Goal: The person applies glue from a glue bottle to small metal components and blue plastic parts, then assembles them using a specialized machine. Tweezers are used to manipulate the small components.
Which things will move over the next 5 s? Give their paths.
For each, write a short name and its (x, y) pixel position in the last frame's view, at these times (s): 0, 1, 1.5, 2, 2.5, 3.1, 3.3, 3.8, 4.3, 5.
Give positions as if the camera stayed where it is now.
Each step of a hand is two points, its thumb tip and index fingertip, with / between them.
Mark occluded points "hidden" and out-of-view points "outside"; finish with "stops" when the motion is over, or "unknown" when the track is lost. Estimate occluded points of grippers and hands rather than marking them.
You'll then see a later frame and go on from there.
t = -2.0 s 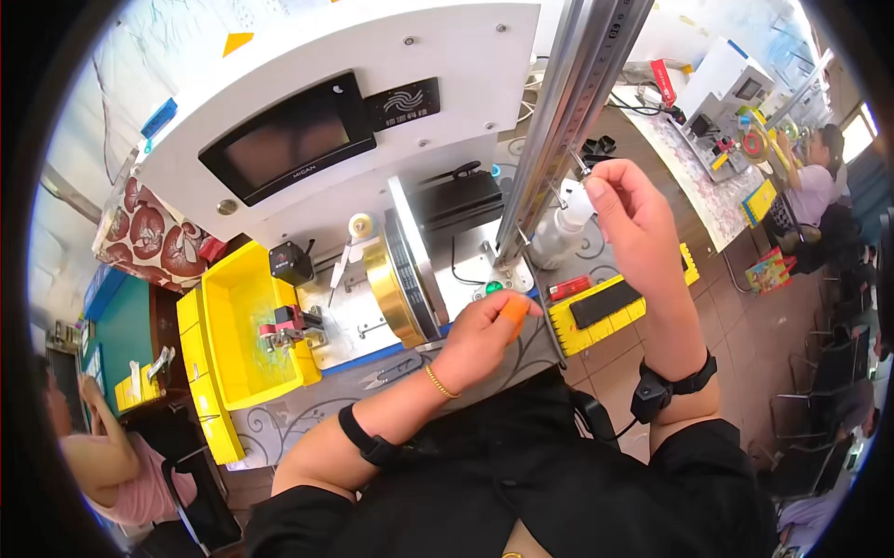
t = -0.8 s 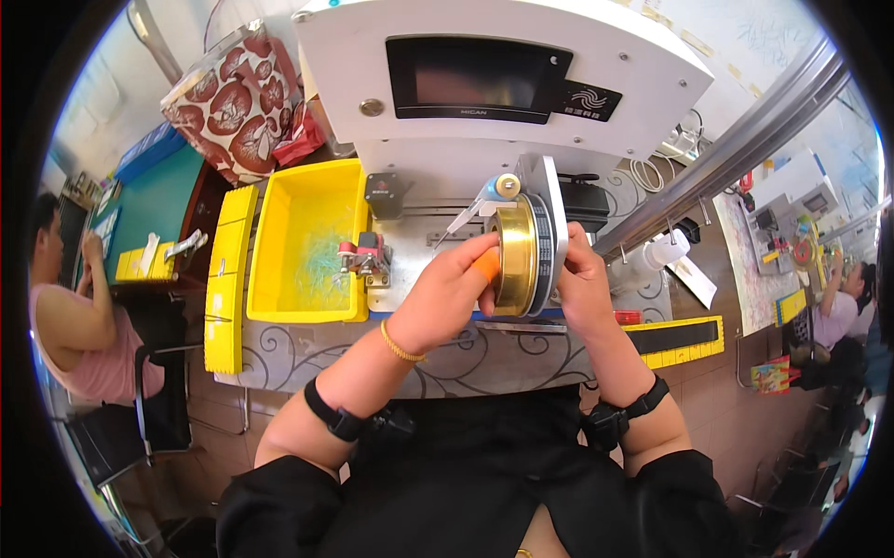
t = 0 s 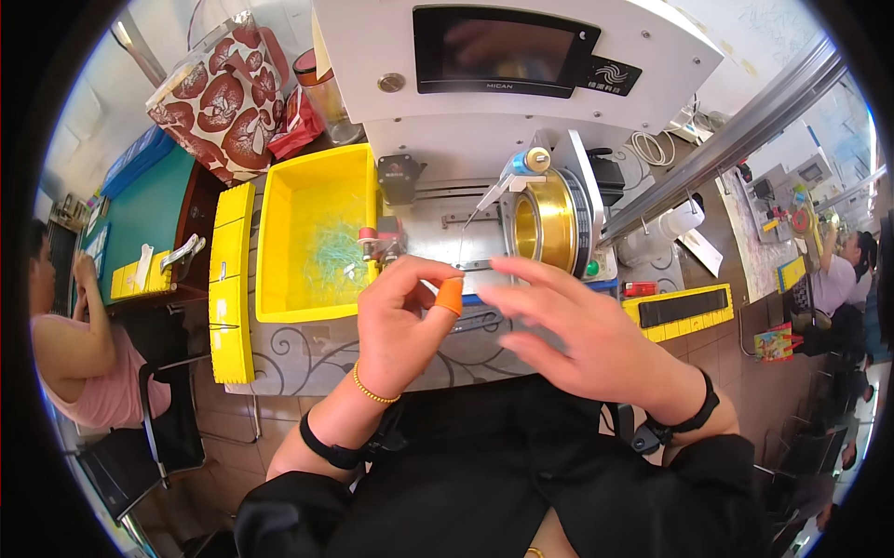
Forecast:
left hand: (455, 287)/(452, 280) (485, 297)/(507, 296) (465, 235)/(485, 232) (477, 261)/(489, 240) (458, 236)/(464, 233) (416, 257)/(443, 244) (405, 262)/(425, 260) (366, 262)/(369, 261) (346, 263)/(347, 260) (359, 265)/(357, 265)
right hand: (508, 337)/(499, 298) (478, 186)/(481, 159) (484, 198)/(493, 183) (505, 235)/(507, 233) (500, 245)/(499, 219) (444, 261)/(445, 254) (449, 294)/(445, 270) (535, 357)/(538, 351) stops

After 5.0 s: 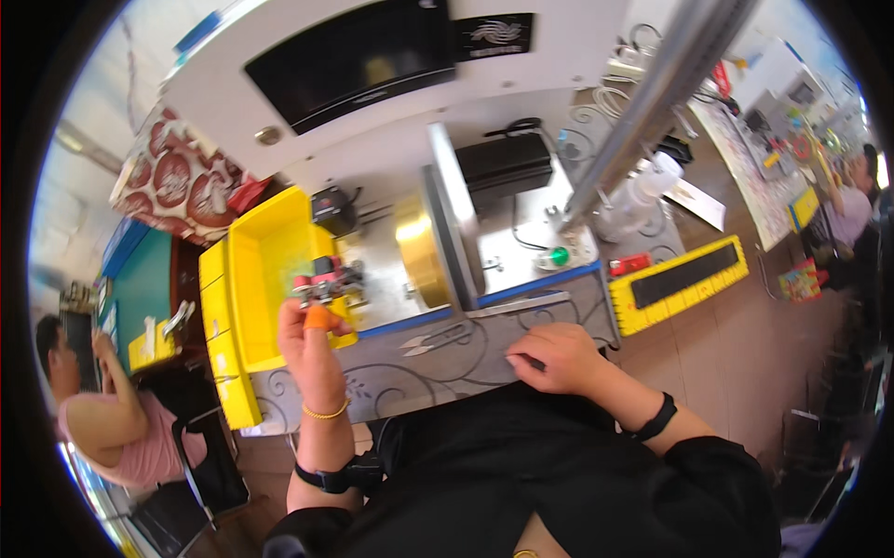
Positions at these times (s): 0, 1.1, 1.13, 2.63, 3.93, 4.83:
white plastic glue bottle: (658, 176) (658, 176) (658, 176) (678, 175) (335, 174) (357, 222)
left hand: (315, 306)/(313, 307) (321, 305)/(319, 311) (321, 305)/(319, 311) (331, 303)/(338, 306) (370, 318)/(359, 311) (368, 319)/(357, 315)
right hand: (516, 360)/(520, 357) (518, 357)/(522, 354) (518, 358)/(522, 354) (673, 181)/(682, 175) (322, 191)/(343, 162) (342, 260)/(356, 200)

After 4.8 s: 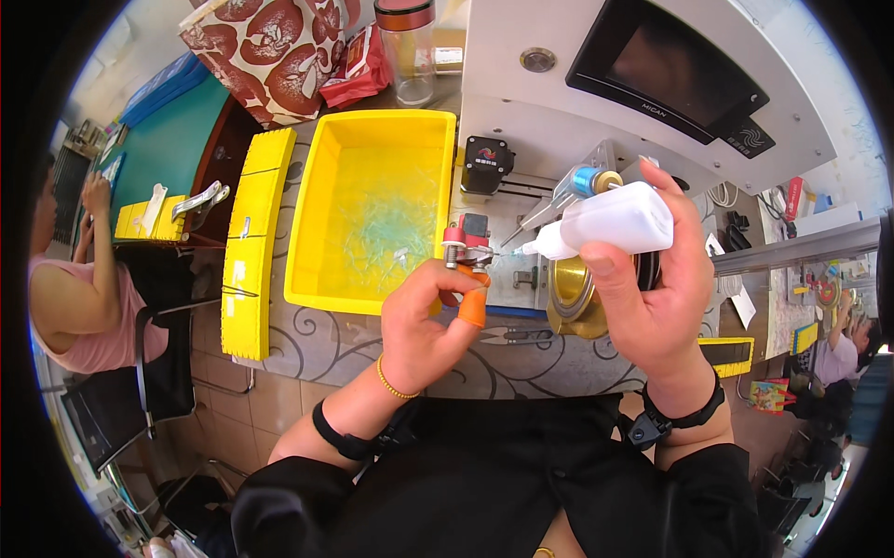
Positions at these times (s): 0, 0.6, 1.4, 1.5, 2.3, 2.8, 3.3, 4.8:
white plastic glue bottle: (608, 223) (625, 218) (732, 287) (785, 331) (742, 278) stops
left hand: (479, 295)/(472, 288) (474, 290)/(470, 286) (479, 289)/(470, 285) (465, 288)/(458, 285) (447, 282)/(440, 277) (452, 268)/(452, 260) (509, 242)/(501, 237) (294, 475)/(463, 162)
right hand: (576, 252)/(614, 202) (600, 243)/(630, 197) (744, 313)/(753, 257) (799, 353)/(800, 297) (614, 344)/(622, 332) (588, 335)/(590, 324) (583, 340)/(590, 328) (615, 528)/(524, 402)

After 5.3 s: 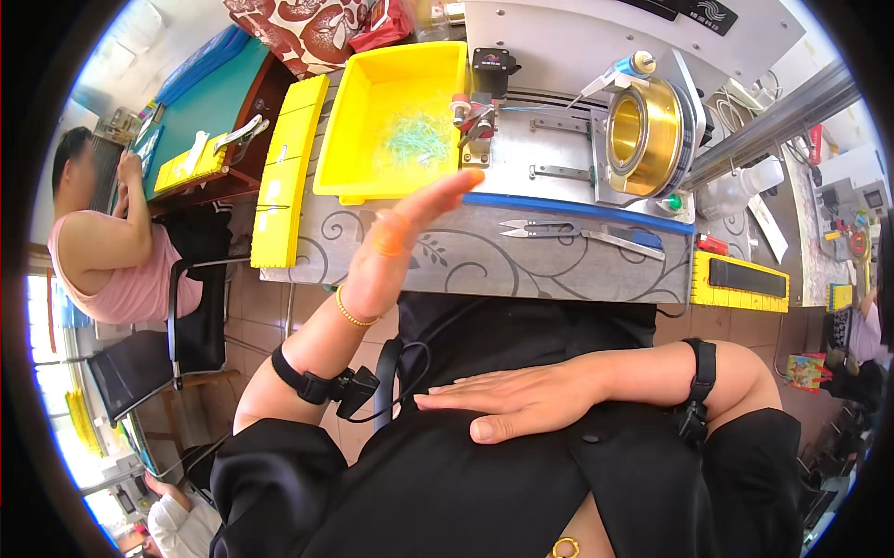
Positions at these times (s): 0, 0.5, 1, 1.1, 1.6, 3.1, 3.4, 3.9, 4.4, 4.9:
left hand: (385, 214)/(465, 178) (467, 259)/(483, 243) (460, 266)/(475, 250) (459, 266)/(474, 250) (466, 273)/(481, 258) (504, 280)/(510, 275) (501, 274)/(505, 272) (481, 249)/(489, 250) (466, 254)/(470, 257) (426, 201)/(442, 209)

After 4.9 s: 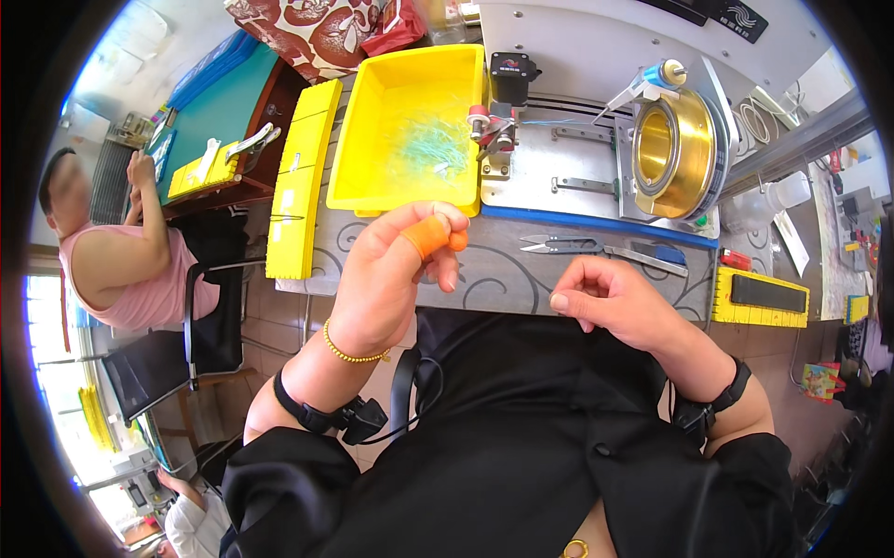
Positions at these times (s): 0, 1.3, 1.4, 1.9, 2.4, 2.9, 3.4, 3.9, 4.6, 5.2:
left hand: (440, 222)/(457, 230) (392, 146)/(386, 147) (399, 150)/(391, 147) (393, 126)/(391, 121) (376, 157)/(360, 126) (366, 144)/(360, 129) (383, 160)/(390, 109) (291, 156)/(283, 86) (384, 138)/(374, 114) (358, 158)/(328, 115)
right hand: (554, 301)/(560, 306) (565, 280)/(570, 284) (573, 279)/(578, 281) (580, 279)/(580, 277) (567, 286)/(569, 288) (539, 283)/(541, 278) (419, 190)/(355, 158) (298, 292)/(236, 117) (298, 66)/(301, 64) (361, 155)/(373, 147)

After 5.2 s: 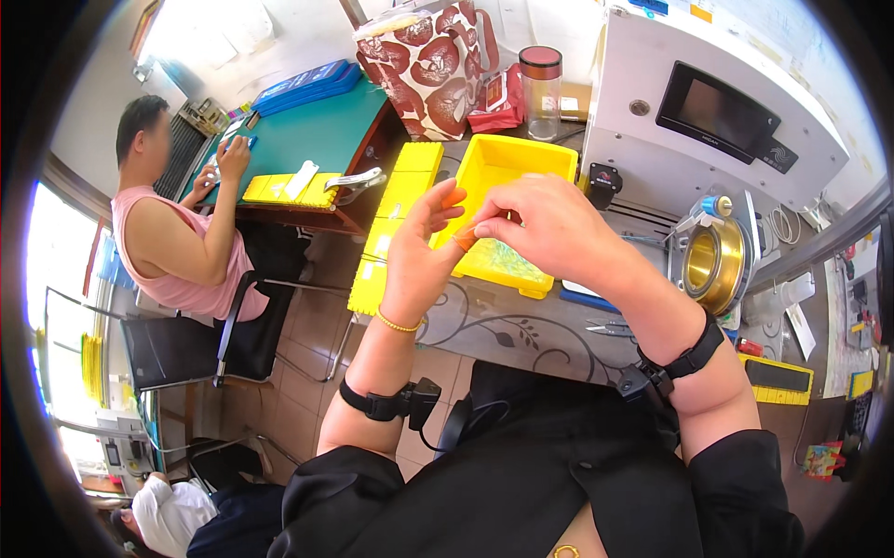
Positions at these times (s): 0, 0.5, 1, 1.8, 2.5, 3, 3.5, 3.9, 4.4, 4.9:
metal thread snips: (610, 329) (610, 329) (610, 329) (610, 329) (610, 329) (610, 329) (610, 329) (610, 329) (619, 352) (642, 275)
left hand: (475, 230)/(453, 183) (455, 231)/(438, 197) (469, 251)/(463, 215) (594, 278)/(601, 242) (609, 242)/(607, 238) (608, 230)/(603, 229) (615, 230)/(611, 230) (621, 239)/(613, 238) (625, 234)/(617, 236) (605, 220)/(601, 224)
right hand: (489, 230)/(496, 225) (517, 207)/(509, 173) (613, 188)/(598, 141) (704, 241)/(707, 220) (661, 351)/(662, 341) (664, 352)/(670, 335) (662, 354)/(667, 339) (616, 348)/(618, 327) (616, 361)/(622, 351) (636, 292)/(648, 273)

